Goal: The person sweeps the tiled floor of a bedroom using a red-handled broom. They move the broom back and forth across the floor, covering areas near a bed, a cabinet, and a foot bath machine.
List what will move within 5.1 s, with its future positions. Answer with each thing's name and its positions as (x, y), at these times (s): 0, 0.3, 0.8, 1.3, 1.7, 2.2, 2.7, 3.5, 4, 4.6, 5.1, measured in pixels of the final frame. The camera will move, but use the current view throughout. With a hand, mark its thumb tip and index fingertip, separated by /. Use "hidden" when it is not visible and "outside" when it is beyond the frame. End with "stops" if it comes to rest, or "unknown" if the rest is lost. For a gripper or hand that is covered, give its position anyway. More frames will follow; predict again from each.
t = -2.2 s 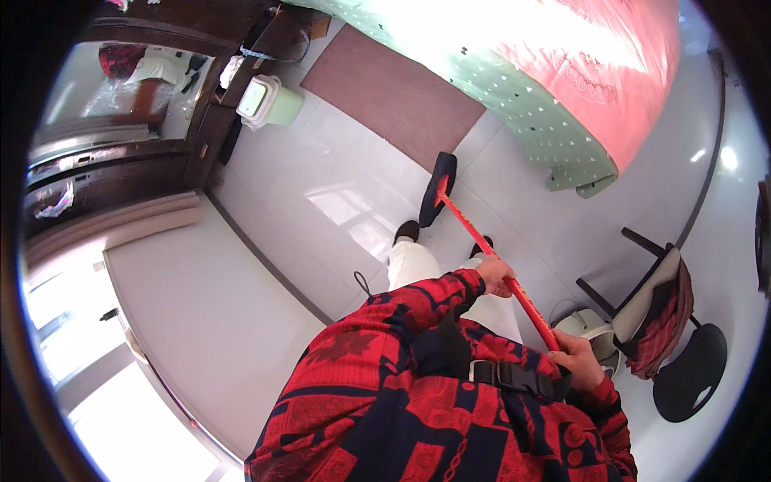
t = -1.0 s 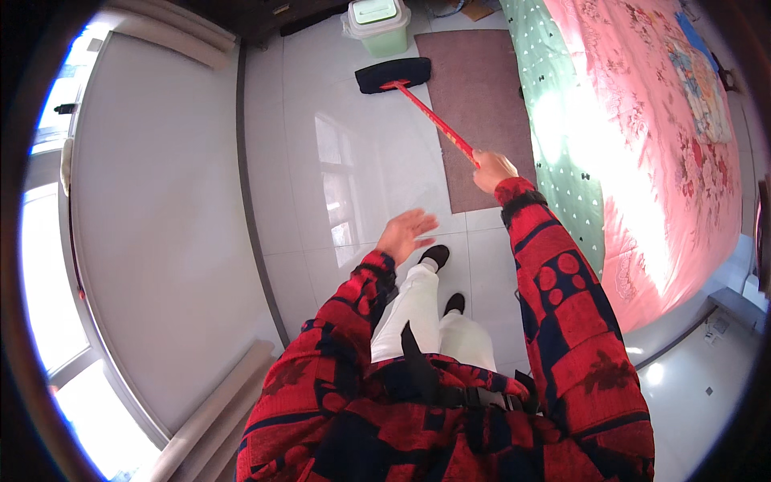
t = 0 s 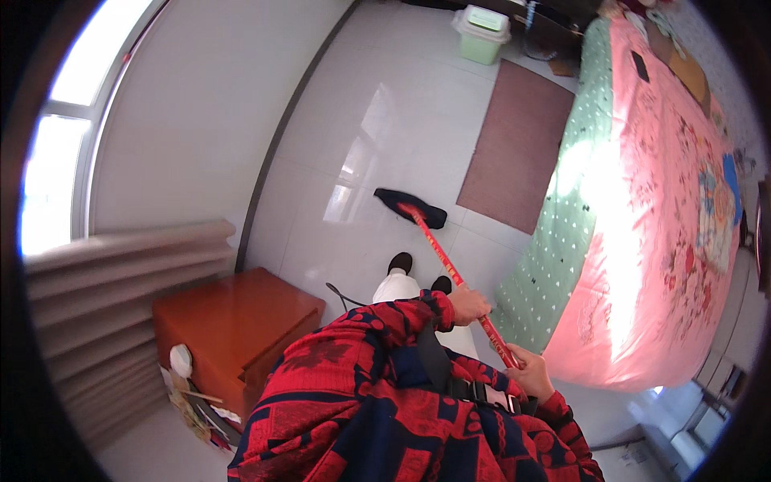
red-handled broom with black head: (443, 258) (420, 179) (373, 146) (411, 270) (385, 240) (356, 107) (401, 154) (412, 237) (396, 103) (387, 205) (397, 171)
left hand: (472, 316)/(475, 314) (446, 253)/(451, 235) (363, 293)/(359, 290) (420, 300)/(417, 295) (365, 319)/(365, 317) (352, 325)/(352, 324) (355, 328)/(356, 325) (374, 320)/(375, 319) (355, 335)/(355, 333) (348, 325)/(348, 322) (331, 313)/(332, 310)
right hand: (505, 370)/(506, 344) (492, 277)/(490, 253) (409, 195)/(408, 185) (489, 342)/(486, 323) (488, 307)/(485, 278) (399, 128)/(398, 125) (460, 203)/(458, 195) (514, 326)/(513, 296) (438, 133)/(437, 130) (439, 284)/(440, 281) (454, 267)/(456, 264)

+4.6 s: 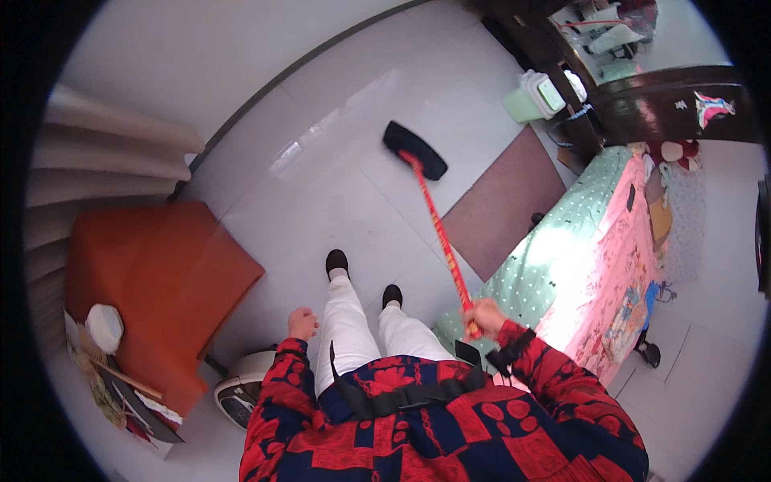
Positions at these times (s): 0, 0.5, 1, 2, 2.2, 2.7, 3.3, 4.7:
red-handled broom with black head: (437, 223) (472, 203) (521, 157) (519, 182) (531, 156) (474, 107) (406, 156) (359, 242)
left hand: (314, 316)/(313, 312) (299, 298)/(299, 294) (342, 310)/(339, 307) (345, 294)/(343, 292) (352, 292)/(349, 289) (350, 305)/(346, 303) (337, 309)/(336, 309) (325, 323)/(324, 320)
right hand: (465, 317)/(466, 314) (495, 311)/(497, 308) (523, 203)/(527, 204) (549, 264)/(542, 258) (537, 209)/(539, 209) (465, 134)/(471, 136) (455, 242)/(452, 234) (457, 305)/(451, 295)

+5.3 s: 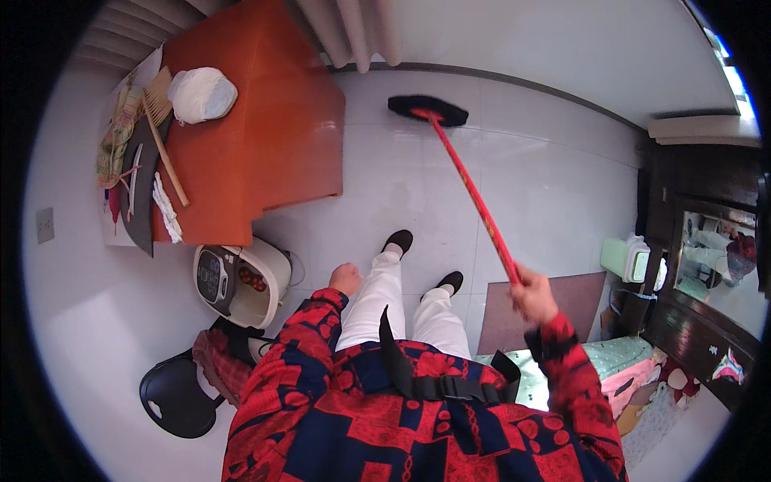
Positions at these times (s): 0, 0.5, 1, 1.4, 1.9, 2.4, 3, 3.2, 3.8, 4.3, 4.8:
red-handled broom with black head: (469, 183) (423, 156) (449, 277) (478, 309) (497, 182) (454, 245) (410, 283) (416, 283) (384, 293) (370, 256) (378, 192)
left hand: (356, 275)/(355, 274) (353, 278)/(351, 276) (386, 301)/(382, 297) (400, 309)/(396, 305) (352, 318)/(348, 317) (361, 311)/(359, 308) (428, 321)/(435, 310) (426, 318)/(425, 312) (431, 346)/(430, 345) (407, 306)/(406, 305) (391, 235)/(392, 233)
right hand: (511, 290)/(507, 265) (461, 238)/(461, 232) (502, 362)/(503, 350) (527, 396)/(527, 378) (515, 246)/(518, 245) (479, 336)/(478, 320) (491, 418)/(485, 409) (504, 432)/(496, 423) (503, 411)/(499, 403) (483, 390)/(478, 381) (464, 358)/(458, 353)

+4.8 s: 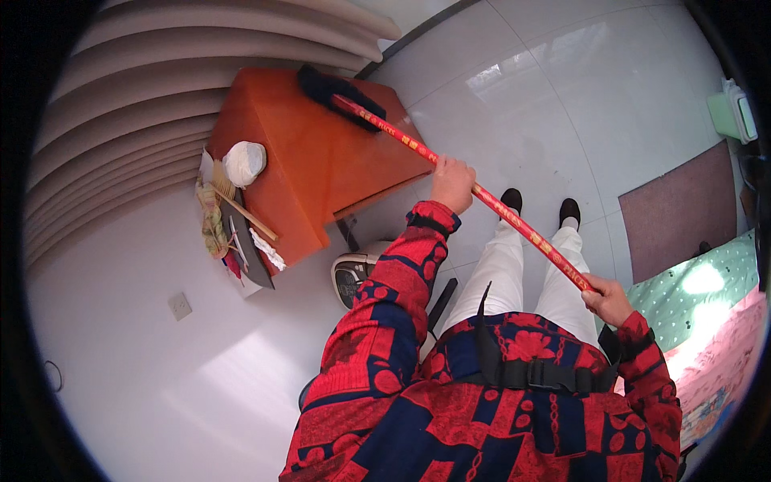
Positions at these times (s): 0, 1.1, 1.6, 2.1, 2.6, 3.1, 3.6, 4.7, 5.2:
red-handled broom with black head: (425, 152) (463, 167) (482, 204) (508, 239) (500, 247) (476, 230) (437, 150) (443, 149) (449, 137)
left hand: (466, 185)/(466, 183) (500, 212)/(506, 209) (520, 246)/(517, 240) (560, 277)/(559, 273) (594, 290)/(593, 284) (567, 277)/(568, 273) (505, 190)/(503, 188) (495, 191)/(496, 188) (495, 183)/(488, 173)
right hand: (584, 293)/(578, 289) (549, 257)/(551, 265) (587, 319)/(582, 308) (643, 338)/(637, 326) (671, 335)/(672, 328) (647, 329)/(648, 319) (607, 269)/(610, 267) (581, 270)/(588, 266) (533, 221)/(534, 210)

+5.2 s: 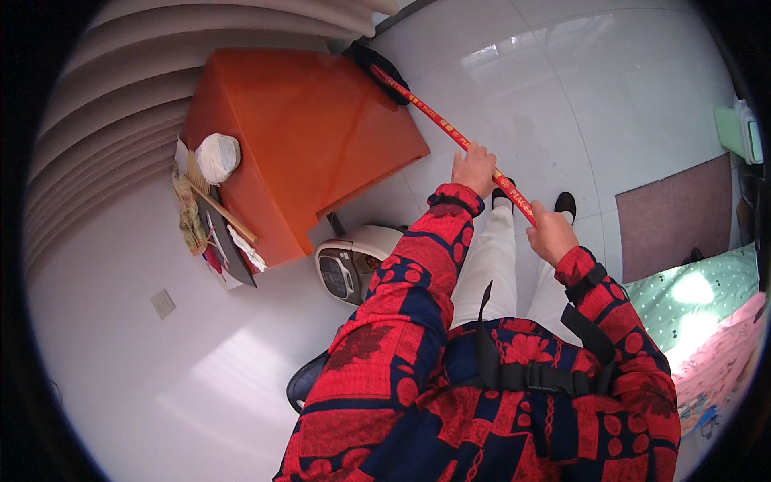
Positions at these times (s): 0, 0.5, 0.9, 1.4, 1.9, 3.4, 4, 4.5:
red-handled broom with black head: (448, 128) (489, 177) (516, 212) (456, 102) (453, 106) (523, 287) (405, 282) (411, 279)
left hand: (494, 180)/(488, 169) (540, 244)/(531, 232) (558, 284)/(555, 268) (510, 163)/(507, 149) (510, 174)/(506, 152) (582, 328)/(582, 317) (424, 262)/(423, 261) (427, 245)/(428, 248)
right hand: (535, 228)/(537, 215) (575, 295)/(577, 284) (593, 339)/(595, 326) (543, 206)/(544, 197) (513, 187)/(517, 189) (605, 394)/(606, 379) (456, 334)/(459, 326) (465, 359)/(457, 339)

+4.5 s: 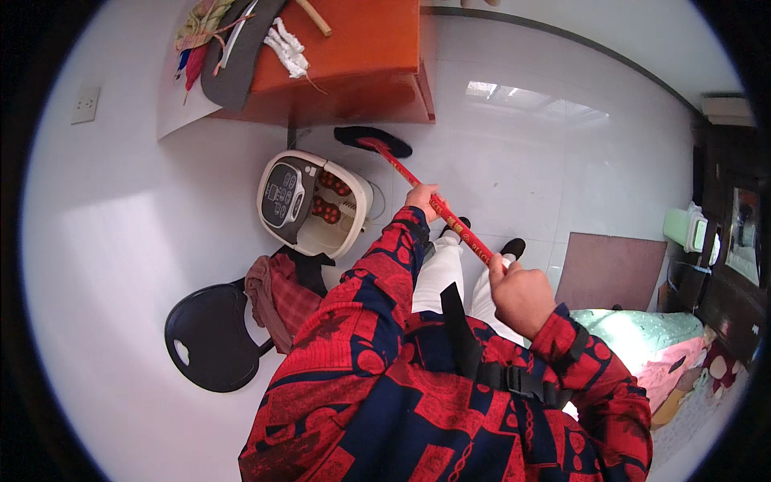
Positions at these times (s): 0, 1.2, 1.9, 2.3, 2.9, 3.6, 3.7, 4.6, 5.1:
red-handled broom with black head: (430, 196) (470, 259) (499, 309) (438, 232) (360, 190) (322, 225) (323, 230) (453, 243) (496, 242)
left hand: (435, 182)/(432, 186) (484, 285)/(492, 294) (510, 319)/(523, 332) (444, 227)/(458, 245) (369, 187)/(372, 191) (329, 215)/(342, 214) (330, 219)/(345, 218) (510, 354)/(532, 348) (547, 354)/(550, 356)
right hand: (506, 285)/(503, 257) (522, 399)/(523, 370) (551, 445)/(558, 413) (511, 368)/(508, 348) (387, 263)/(392, 259) (401, 336)/(397, 322) (413, 347)/(407, 331) (554, 453)/(557, 414) (560, 454)/(558, 422)

